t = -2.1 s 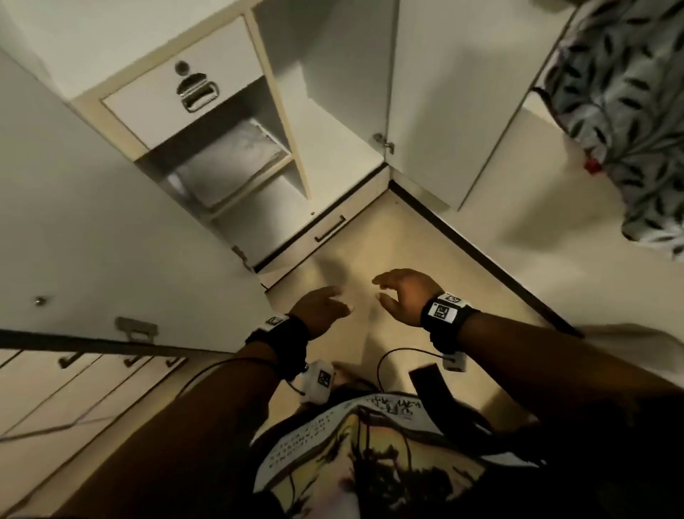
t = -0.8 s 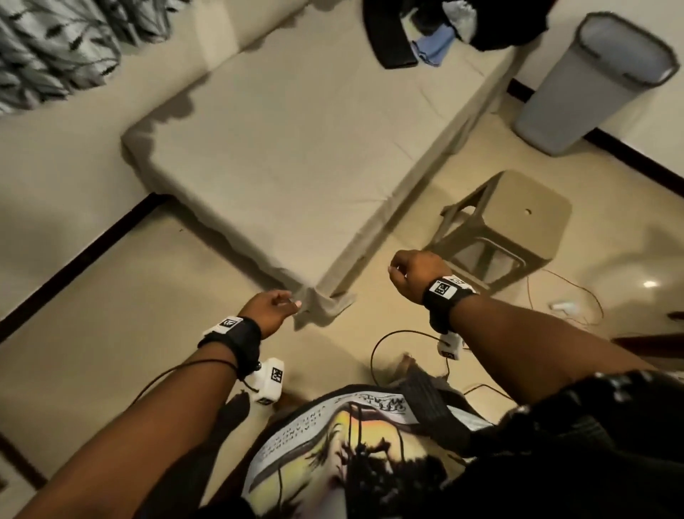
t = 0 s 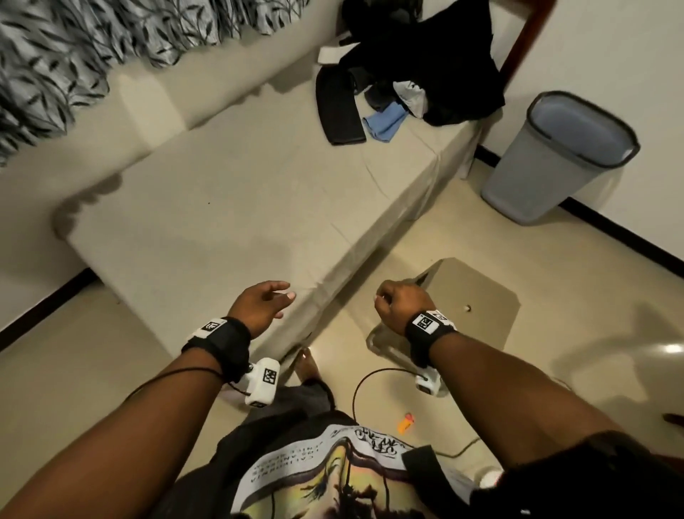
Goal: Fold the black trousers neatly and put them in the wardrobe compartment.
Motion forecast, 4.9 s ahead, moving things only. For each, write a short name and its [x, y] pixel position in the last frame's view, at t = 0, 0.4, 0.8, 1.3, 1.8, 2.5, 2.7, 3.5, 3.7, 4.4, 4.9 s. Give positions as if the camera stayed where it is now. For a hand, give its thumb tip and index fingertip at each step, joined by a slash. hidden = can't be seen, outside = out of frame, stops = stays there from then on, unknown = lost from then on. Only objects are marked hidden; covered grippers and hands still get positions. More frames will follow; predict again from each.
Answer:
black cargo trousers: [411, 62] [411, 62] [411, 62] [411, 62] [417, 61] [354, 51] [336, 51] [281, 28] [293, 42] outside outside
left hand: [292, 292]/[289, 285] [332, 184]/[330, 179] [388, 109]/[385, 106] [428, 67]/[426, 65] [401, 106]/[397, 106] [349, 75]/[345, 77] [298, 77]/[301, 76] outside outside outside outside
right hand: [376, 298]/[378, 299] [395, 193]/[396, 200] [420, 126]/[418, 135] [439, 89]/[442, 92] [451, 60]/[453, 62] outside outside outside outside outside outside

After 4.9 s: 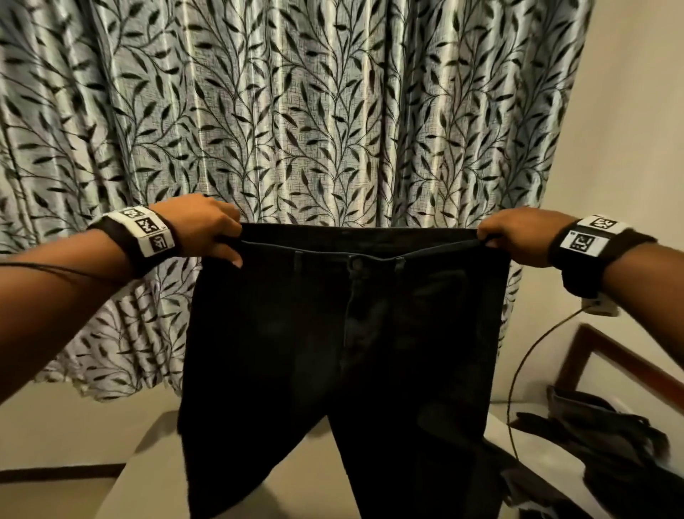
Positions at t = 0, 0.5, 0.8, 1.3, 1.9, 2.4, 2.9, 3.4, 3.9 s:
black cargo trousers: [342, 358] [348, 293] [342, 308] [324, 363] [326, 396] [358, 392] [411, 376] [357, 335] [332, 372]
left hand: [247, 259]/[227, 240] [178, 141]/[163, 153] [189, 180]/[156, 181] [283, 233]/[263, 241] [307, 252]/[306, 255] [273, 299]/[269, 287] [334, 305]/[321, 290] [329, 195]/[309, 181] [297, 285]/[290, 240]
right hand: [489, 242]/[484, 243] [525, 145]/[528, 162] [495, 166]/[509, 174] [382, 221]/[385, 228] [310, 270]/[303, 242] [385, 255]/[384, 203] [401, 243]/[398, 200] [428, 212]/[434, 178] [375, 265]/[384, 246]

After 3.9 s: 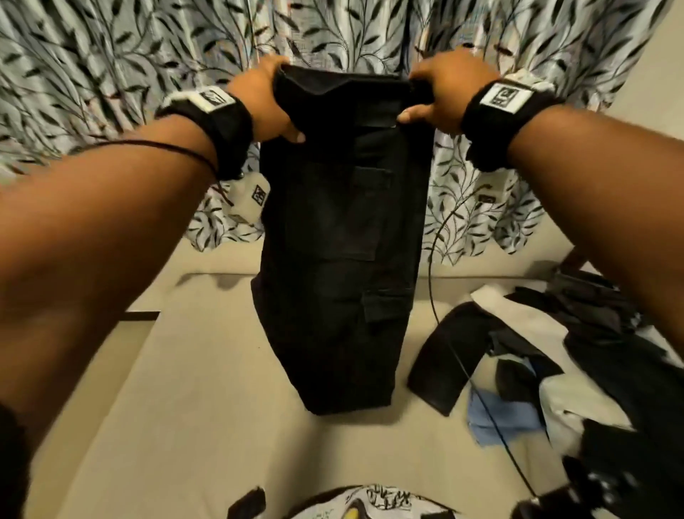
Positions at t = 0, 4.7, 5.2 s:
black cargo trousers: [342, 241] [330, 472] [326, 474]
left hand: [300, 135]/[289, 71] [188, 504]/[190, 510] [193, 489]/[187, 490]

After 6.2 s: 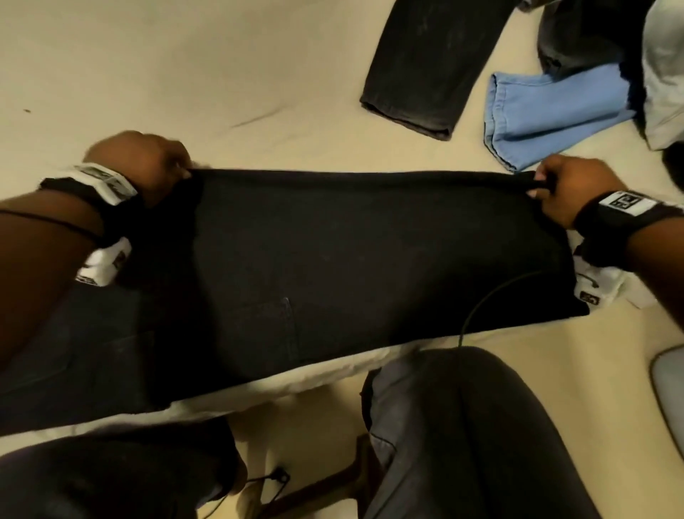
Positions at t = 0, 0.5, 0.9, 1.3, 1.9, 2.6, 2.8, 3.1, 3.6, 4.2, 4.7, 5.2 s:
black cargo trousers: [278, 278] [261, 280] [218, 289] [136, 334] [54, 335] [77, 317] [79, 312] [73, 314] [146, 331] [94, 325] [75, 317] [84, 313]
left hand: [183, 175]/[183, 167] [220, 336]/[176, 244] [164, 384]/[137, 331] [82, 380]/[59, 343] [96, 346]/[94, 342] [55, 349]/[43, 341] [73, 342]/[37, 330] [153, 343]/[122, 303] [118, 340]/[165, 334] [158, 328]/[168, 310] [39, 373]/[35, 362] [25, 368]/[28, 369]
right hand: [534, 195]/[543, 187] [459, 293]/[480, 211] [515, 281]/[575, 242] [433, 241]/[451, 238] [189, 348]/[223, 317] [273, 296]/[298, 287] [274, 298]/[297, 282] [278, 290]/[295, 274] [284, 238]/[308, 194] [164, 383]/[161, 373] [143, 410]/[171, 339] [185, 407]/[170, 330]

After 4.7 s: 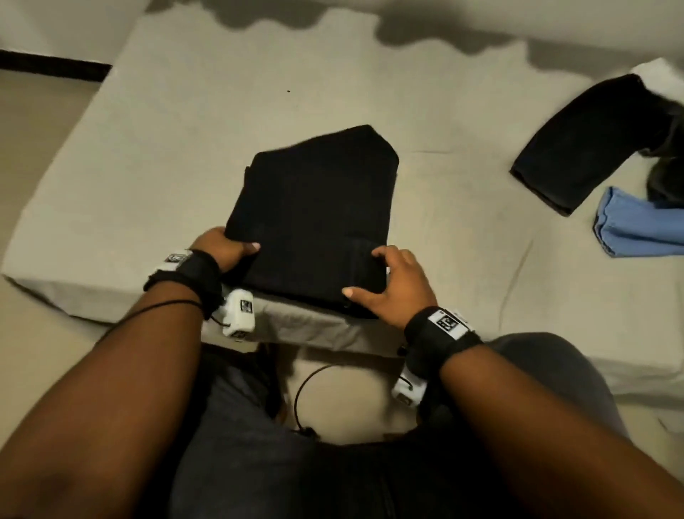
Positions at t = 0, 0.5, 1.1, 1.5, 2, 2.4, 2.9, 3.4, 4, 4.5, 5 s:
black cargo trousers: [315, 219] [314, 220] [355, 208] [421, 249] [415, 254] [414, 253] [408, 254] [411, 237] [401, 244] [408, 243] [410, 248]
left hand: [264, 246]/[249, 241] [252, 240]/[241, 244] [294, 204]/[284, 188] [359, 234]/[341, 201] [346, 290]/[325, 290] [338, 287]/[314, 278] [357, 192]/[343, 198] [389, 195]/[368, 138] [402, 251]/[389, 182] [388, 323]/[388, 236] [340, 315]/[357, 258]
right hand: [348, 290]/[372, 256] [354, 306]/[367, 252] [397, 265]/[400, 252] [392, 311]/[395, 301] [488, 308]/[497, 300] [500, 305]/[508, 292] [468, 212]/[472, 215] [440, 185]/[476, 145] [400, 236]/[426, 178] [403, 308]/[408, 228] [439, 346]/[455, 270]

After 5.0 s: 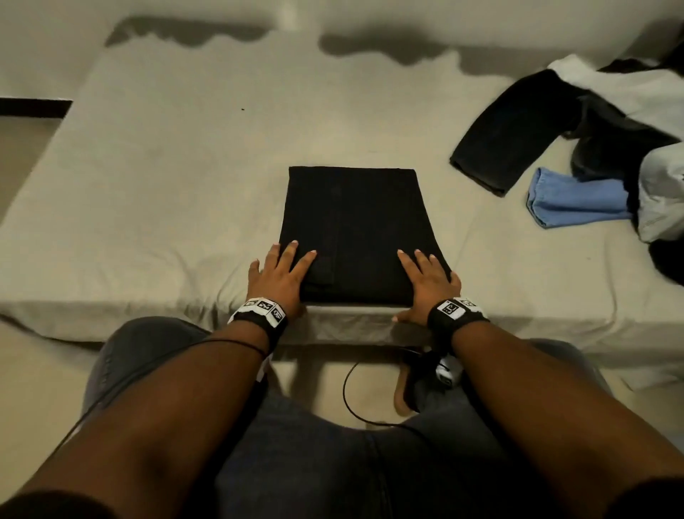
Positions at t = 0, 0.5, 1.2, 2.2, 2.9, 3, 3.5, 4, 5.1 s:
left hand: [301, 304]/[311, 250] [305, 266]/[289, 229] [269, 136]/[234, 118] [290, 266]/[279, 279] [343, 222]/[331, 199] [331, 202]/[321, 182] [314, 216]/[305, 176] [308, 194]/[297, 205] [292, 279]/[274, 289]
right hand: [394, 322]/[401, 252] [422, 285]/[418, 252] [449, 148]/[480, 118] [401, 271]/[413, 277] [368, 212]/[383, 195] [383, 193]/[390, 189] [408, 185]/[416, 193] [388, 207]/[394, 210] [429, 294]/[445, 275]

